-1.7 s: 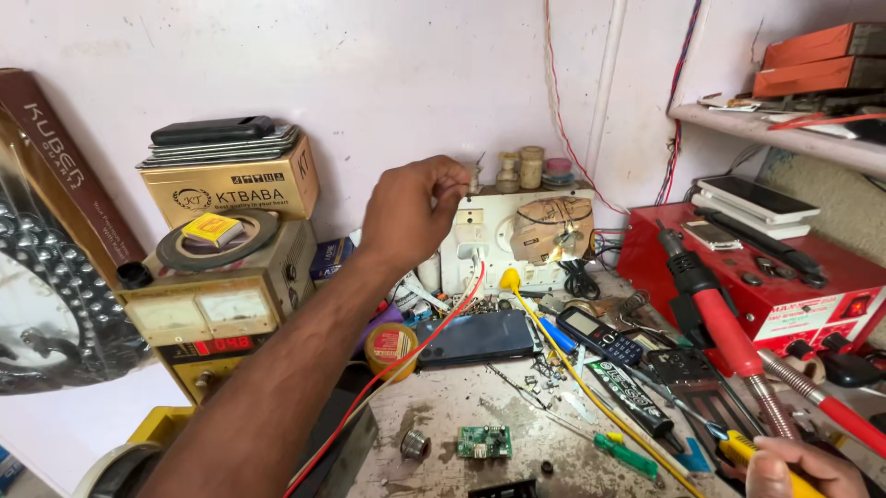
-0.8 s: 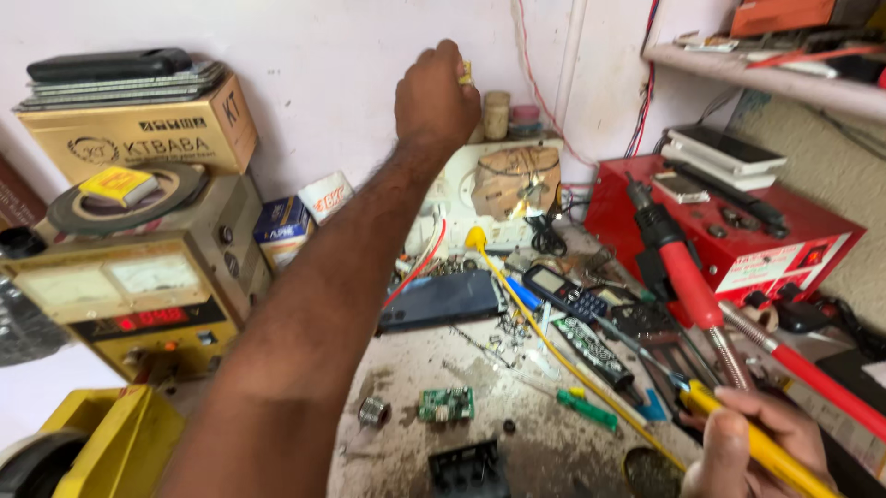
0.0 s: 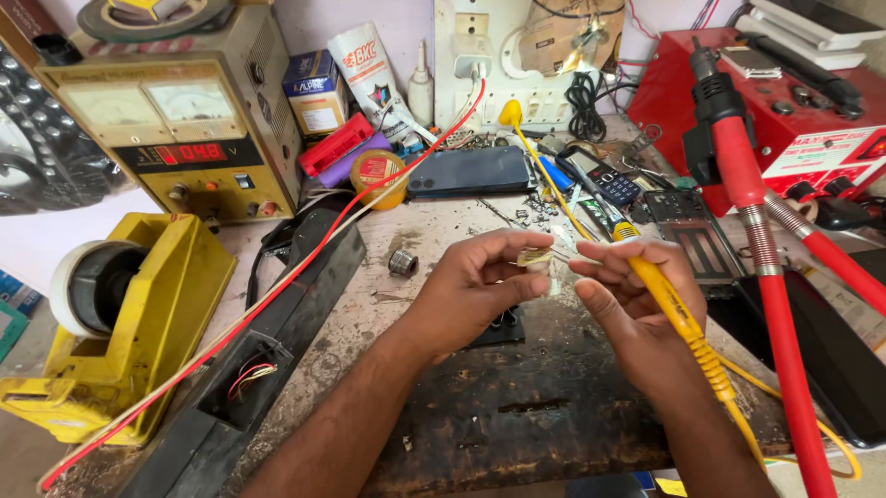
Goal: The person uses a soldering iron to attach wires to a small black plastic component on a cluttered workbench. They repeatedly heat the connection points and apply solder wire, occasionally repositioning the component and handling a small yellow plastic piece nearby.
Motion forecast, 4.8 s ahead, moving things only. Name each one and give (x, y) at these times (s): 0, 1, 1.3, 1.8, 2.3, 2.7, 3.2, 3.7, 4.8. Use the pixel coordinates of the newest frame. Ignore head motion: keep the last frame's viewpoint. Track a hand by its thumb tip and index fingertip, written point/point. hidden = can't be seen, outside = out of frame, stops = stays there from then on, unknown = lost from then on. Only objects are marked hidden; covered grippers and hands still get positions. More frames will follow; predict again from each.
yellow soldering iron: (641, 263) (571, 247) (589, 263) (595, 268) (743, 282) (765, 313) (757, 310) (749, 304) (746, 313)
small yellow plastic wire spool: (534, 257) (469, 226) (483, 245) (468, 270) (468, 287) (460, 302) (451, 312) (448, 312) hidden
left hand: (540, 288)/(548, 246) (489, 244)/(475, 215) (499, 265)/(484, 232) (498, 290)/(497, 273) (492, 289)/(486, 285) (480, 304)/(474, 300) (474, 312)/(476, 302) (475, 311)/(475, 304) (465, 311)/(463, 308)
right hand: (586, 288)/(619, 251) (509, 286)/(551, 237) (541, 269)/(576, 252) (547, 281)/(586, 257) (747, 294)/(744, 284) (751, 308)/(750, 301) (744, 302)/(737, 295) (754, 297)/(740, 294) (753, 309)/(742, 302)

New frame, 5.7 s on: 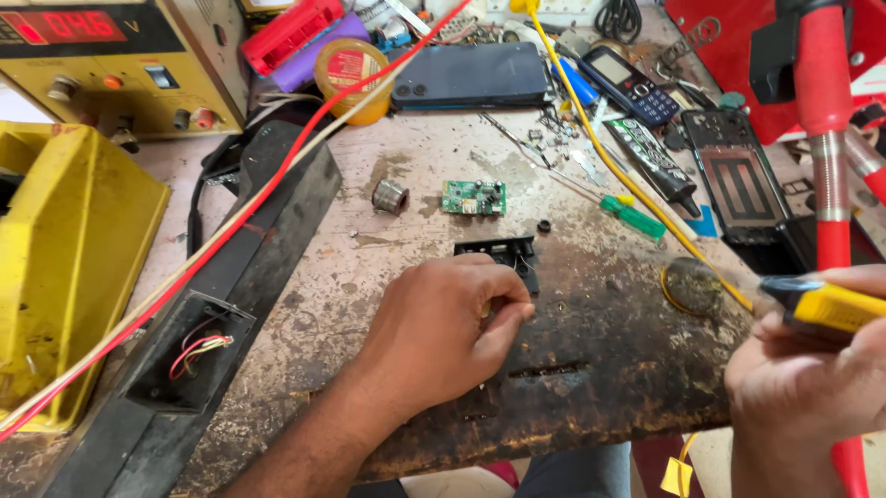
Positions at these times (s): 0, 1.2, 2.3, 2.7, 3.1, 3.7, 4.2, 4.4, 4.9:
yellow soldering iron: (831, 307) (855, 271) outside (871, 293) (740, 240) (700, 218) (692, 211) stops
left hand: (527, 311)/(521, 306) (517, 272)/(509, 267) (499, 252)/(485, 243) stops
right hand: (811, 308)/(816, 287) (798, 311)/(818, 284) outside/(870, 301) outside/(858, 287) (753, 225)/(736, 242) (695, 192)/(681, 219) (684, 185)/(671, 211) (681, 185)/(667, 212) (681, 181)/(666, 201)

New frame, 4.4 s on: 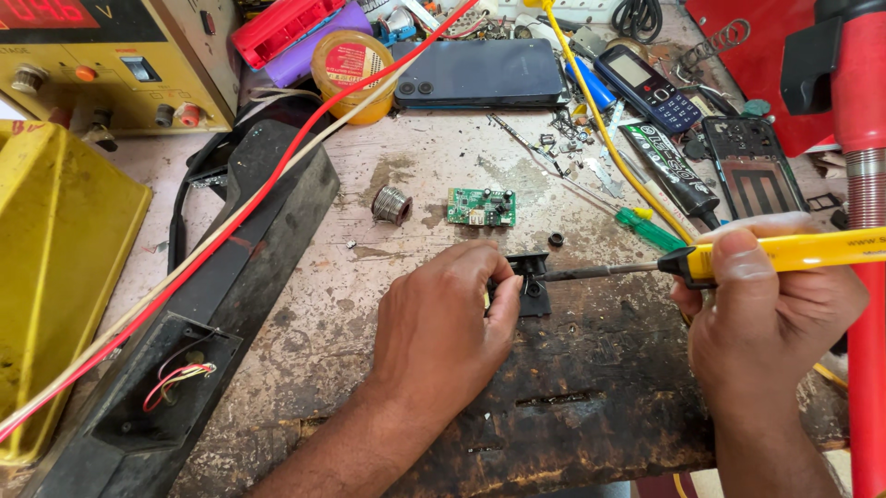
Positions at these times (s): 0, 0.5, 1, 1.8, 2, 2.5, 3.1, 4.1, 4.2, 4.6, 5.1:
yellow soldering iron: (745, 257) (741, 250) (743, 239) (742, 238) (744, 241) (748, 245) (747, 248) (744, 255) (746, 257) (762, 273) (750, 272)
right hand: (736, 228)/(712, 254) (734, 223)/(712, 242) (727, 219)/(707, 238) (724, 218)/(705, 239) (727, 219)/(705, 239) (734, 218)/(711, 248) (730, 221)/(708, 246) (732, 231)/(711, 247) (736, 229)/(711, 255) (751, 243)/(734, 261) (738, 245)/(717, 258)

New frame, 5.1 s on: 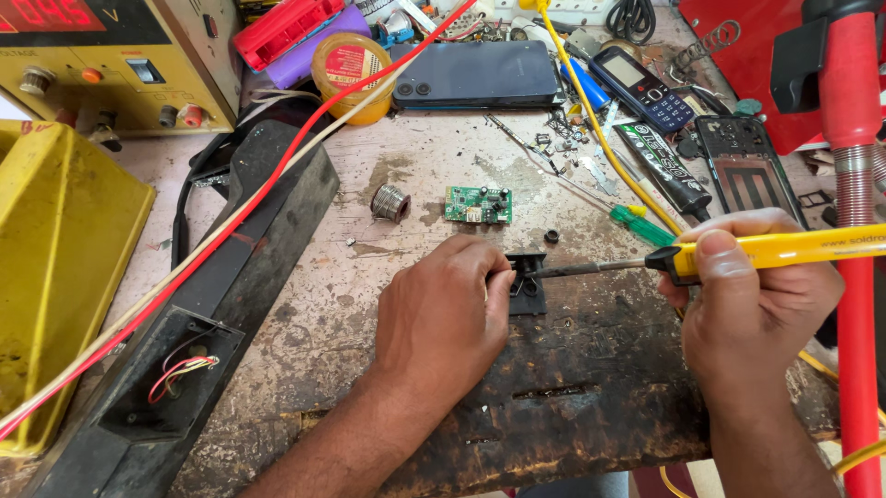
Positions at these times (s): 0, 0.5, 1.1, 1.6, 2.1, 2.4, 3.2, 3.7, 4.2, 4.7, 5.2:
yellow soldering iron: (731, 255) (732, 257) (733, 264) (734, 270) (734, 271) (737, 272) (748, 282) stops
right hand: (719, 229)/(701, 243) (720, 232)/(701, 246) (721, 238)/(697, 254) (724, 244)/(704, 256) (721, 249)/(704, 253) (724, 250)/(703, 254) (734, 257)/(712, 267) stops

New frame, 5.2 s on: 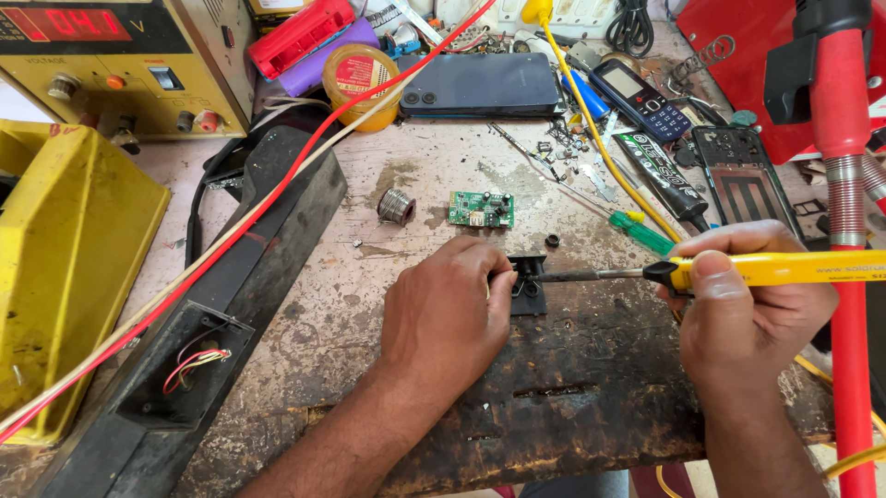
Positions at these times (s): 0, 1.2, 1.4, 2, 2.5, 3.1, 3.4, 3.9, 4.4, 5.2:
yellow soldering iron: (724, 273) (733, 273) (730, 272) (736, 277) (755, 288) outside outside outside (829, 74) outside
small yellow plastic wire spool: hidden hidden hidden hidden hidden (464, 309) (438, 327) (426, 355) (434, 373) hidden
left hand: (509, 278)/(502, 279) (509, 279)/(502, 280) (509, 280)/(502, 278) (510, 282)/(503, 281) (512, 287)/(506, 282) (499, 284)/(489, 277) (477, 299)/(464, 292) (468, 331)/(455, 318) (487, 355)/(465, 343) (535, 419)/(526, 401)
right hand: (712, 247)/(693, 256) (717, 247)/(700, 254) (715, 247)/(698, 254) (718, 252)/(700, 255) (724, 258)/(700, 271) outside outside outside (748, 60)/(787, 51) (592, 454)/(621, 366)

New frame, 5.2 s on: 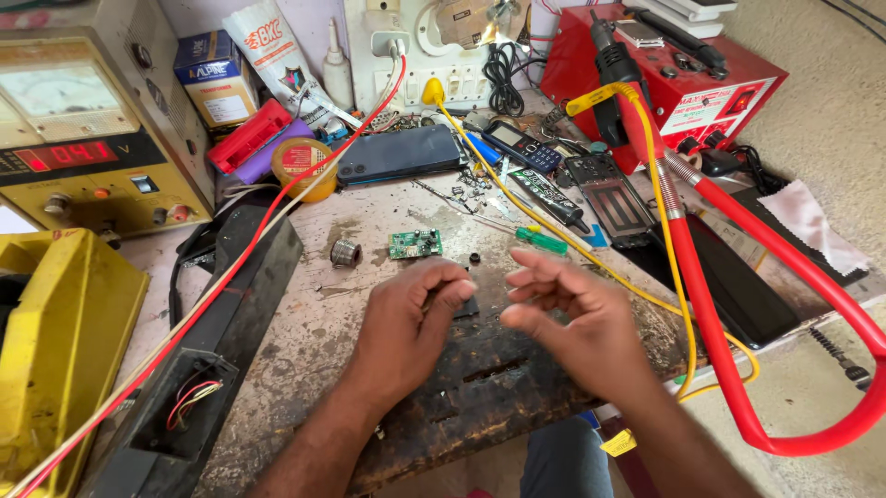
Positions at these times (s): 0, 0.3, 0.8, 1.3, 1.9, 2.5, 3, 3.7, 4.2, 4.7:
yellow soldering iron: (583, 102) (583, 102) (583, 102) (583, 102) (573, 89) (705, 222) (718, 250) (618, 222) (573, 186) (549, 180)
left hand: (466, 285)/(461, 282) (499, 310)/(497, 298) (508, 308)/(500, 301) (484, 287)/(494, 274) (426, 247)/(422, 236) (445, 265)/(442, 255) (449, 273)/(446, 265) (451, 265)/(448, 259) (449, 256)/(449, 249) (445, 250)/(446, 245)
right hand: (513, 314)/(517, 255) (510, 330)/(516, 294) (539, 336)/(560, 285) (538, 296)/(553, 273) (570, 69)/(590, 67) (728, 219)/(749, 218) (731, 251)/(762, 257) (649, 236)/(633, 230) (589, 196)/(585, 202) (573, 196)/(569, 201)

